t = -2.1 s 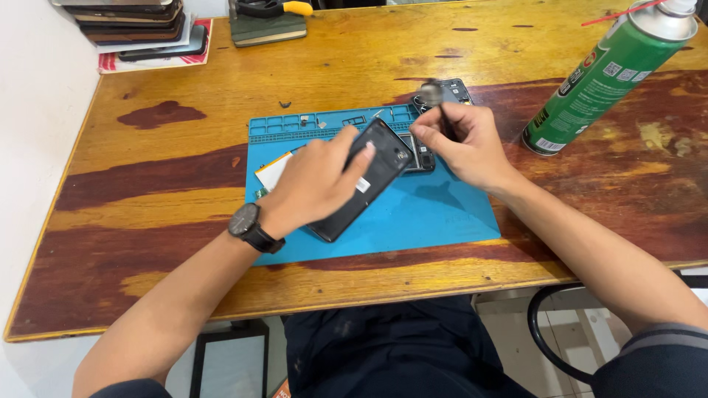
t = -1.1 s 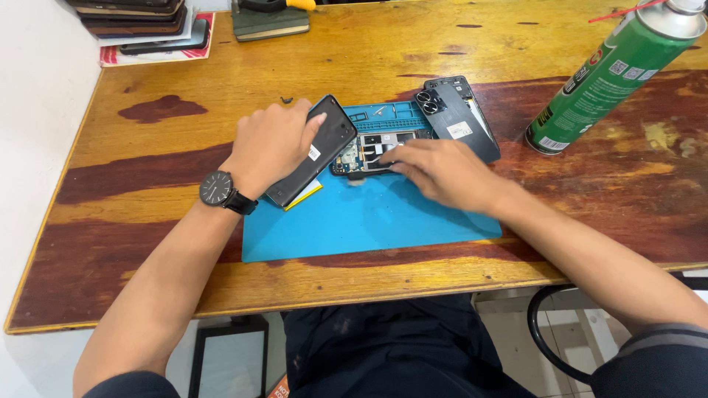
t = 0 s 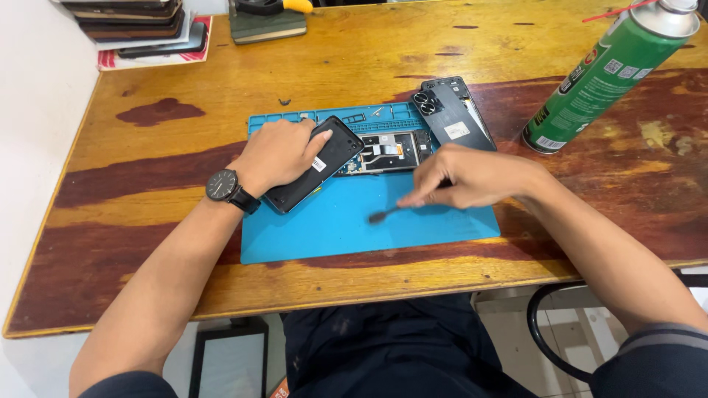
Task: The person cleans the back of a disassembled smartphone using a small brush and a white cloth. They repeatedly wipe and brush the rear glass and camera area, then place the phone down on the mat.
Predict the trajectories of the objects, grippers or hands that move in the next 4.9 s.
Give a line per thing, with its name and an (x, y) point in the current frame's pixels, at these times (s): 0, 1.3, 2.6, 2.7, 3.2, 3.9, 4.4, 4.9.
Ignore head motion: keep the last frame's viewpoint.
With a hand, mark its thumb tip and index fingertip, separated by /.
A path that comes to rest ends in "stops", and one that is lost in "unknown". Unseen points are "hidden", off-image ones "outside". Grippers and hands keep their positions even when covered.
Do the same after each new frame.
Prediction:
small black cleaning brush: (414, 203) (422, 172) (385, 188) (382, 181) (378, 178) (382, 203) (401, 181) (419, 185)
right hand: (424, 208)/(401, 207) (426, 182)/(406, 172) (399, 201)/(368, 182) (406, 194)/(365, 176) (398, 192)/(366, 172) (402, 210)/(374, 200) (409, 187)/(403, 181) (422, 185)/(441, 191)

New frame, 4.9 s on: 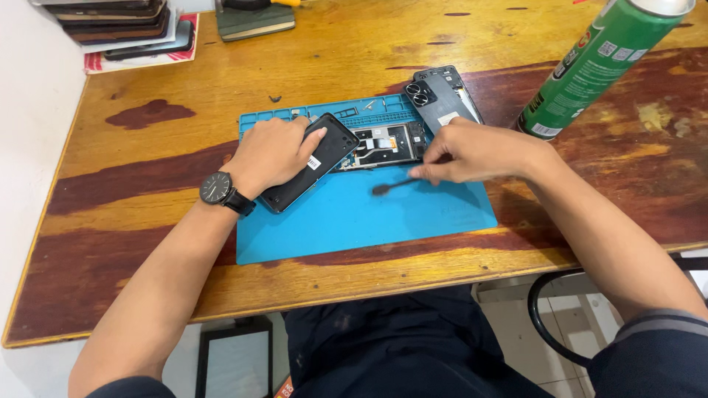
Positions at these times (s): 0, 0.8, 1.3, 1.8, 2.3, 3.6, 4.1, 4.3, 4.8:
small black cleaning brush: (414, 179) (458, 163) (462, 174) (447, 207) (414, 215) (408, 178) (405, 188) (386, 198) (399, 142)
right hand: (416, 180)/(436, 185) (459, 163)/(489, 169) (466, 172)/(494, 176) (450, 203)/(476, 201) (417, 214)/(442, 210) (404, 175)/(421, 177) (400, 186)/(422, 190) (383, 200)/(409, 199) (399, 151)/(414, 148)

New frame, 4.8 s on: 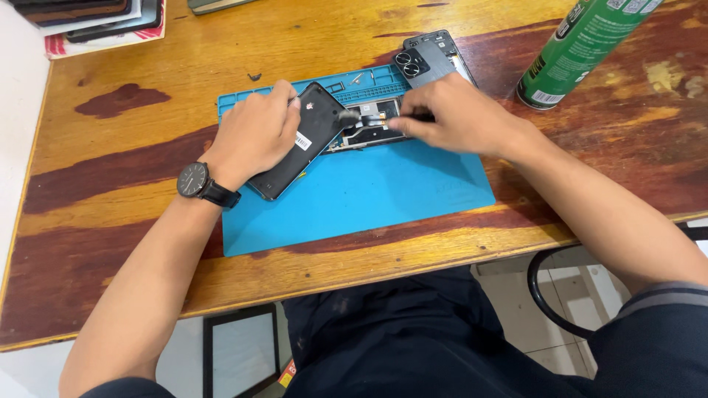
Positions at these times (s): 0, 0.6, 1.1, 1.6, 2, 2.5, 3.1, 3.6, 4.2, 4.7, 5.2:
black phone housing with white barcode sticker: (299, 142) (325, 146) (347, 166) (354, 168) (353, 170) (351, 172) stops
small black cleaning brush: (388, 118) (399, 132) (447, 104) stops
left hand: (298, 105)/(289, 100) (328, 110)/(313, 100) (357, 141)/(343, 124) (360, 144)/(346, 147) (359, 144)/(350, 151) (357, 146)/(352, 153) (356, 149)/(351, 154) (357, 139)/(344, 154) (355, 148)/(350, 154) stops
right hand: (389, 128)/(405, 123) (402, 143)/(407, 122) (370, 136)/(359, 127) (375, 140)/(359, 130) (373, 140)/(352, 125) (377, 144)/(356, 125) (376, 145)/(360, 129) (371, 143)/(365, 143) stops

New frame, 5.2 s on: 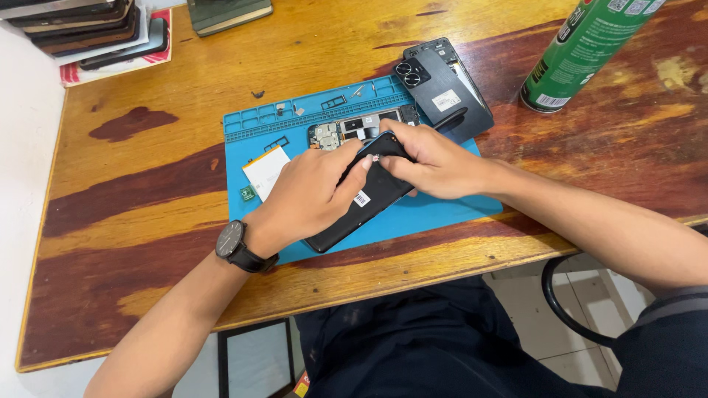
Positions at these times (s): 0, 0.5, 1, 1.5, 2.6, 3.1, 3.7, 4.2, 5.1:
black phone housing with white barcode sticker: (361, 192) (360, 193) (360, 191) (362, 192) (362, 192) (361, 192) (362, 182) (363, 173) (365, 125)
left hand: (367, 165)/(360, 167) (368, 164)/(359, 166) (368, 162)/(361, 166) (368, 162)/(361, 166) (367, 161)/(360, 170) (367, 162)/(360, 165) (360, 150)/(359, 140) (365, 152)/(355, 147) (372, 178)/(361, 169)
right hand: (383, 161)/(372, 154) (380, 161)/(374, 155) (380, 163)/(374, 156) (379, 162)/(378, 158) (382, 161)/(379, 159) (381, 162)/(382, 159) (373, 162)/(377, 150) (376, 154)/(387, 138) (396, 96)/(402, 95)

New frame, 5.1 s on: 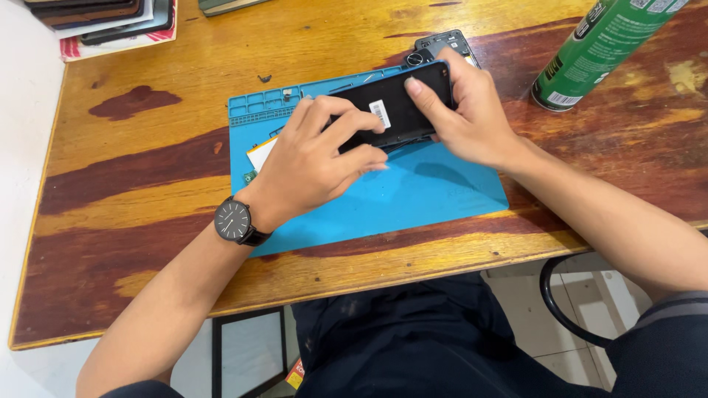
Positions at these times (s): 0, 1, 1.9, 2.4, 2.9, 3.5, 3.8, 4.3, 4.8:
black phone housing with white barcode sticker: (377, 113) (366, 170) (368, 171) (367, 170) (366, 169) (367, 168) (368, 165) (372, 155) (385, 92)
left hand: (383, 167)/(372, 158) (375, 145)/(368, 133) (378, 145)/(372, 131) (376, 146)/(372, 132) (371, 143)/(366, 137) (370, 141)/(369, 132) (365, 132)/(369, 108) (376, 139)/(375, 128) (380, 187)/(363, 169)
right hand: (411, 85)/(416, 84) (390, 146)/(382, 134) (390, 142)/(387, 139) (393, 144)/(400, 145) (394, 139)/(389, 135) (387, 140)/(386, 139) (383, 137)/(376, 124) (385, 138)/(405, 127) (425, 63)/(425, 59)

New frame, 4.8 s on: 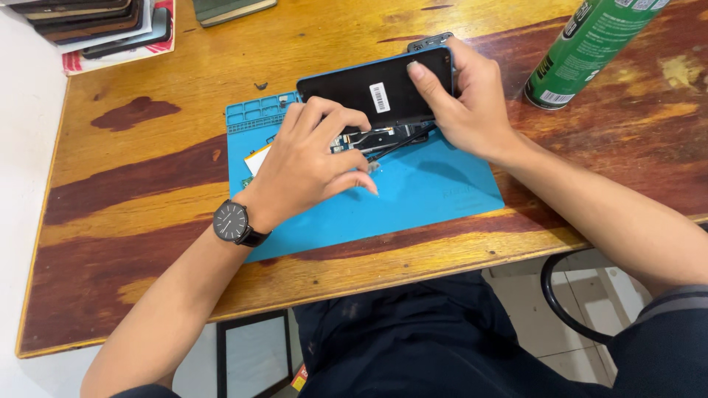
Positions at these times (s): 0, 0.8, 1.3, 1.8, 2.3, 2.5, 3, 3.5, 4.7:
black phone housing with white barcode sticker: (375, 96) (359, 166) (362, 170) (363, 171) (361, 172) (362, 172) (363, 167) (363, 158) (355, 159)
left hand: (373, 189)/(355, 172) (362, 144)/(347, 148) (366, 146)/(353, 149) (368, 147)/(355, 150) (367, 145)/(354, 150) (367, 147)/(356, 149) (360, 142)/(361, 122) (365, 142)/(354, 138) (363, 150)/(352, 131)
right hand: (412, 67)/(413, 63) (387, 142)/(379, 138) (380, 144)/(377, 141) (388, 144)/(392, 146) (389, 144)/(390, 145) (387, 144)/(390, 145) (380, 142)/(374, 136) (378, 138)/(391, 131) (383, 145)/(384, 145)

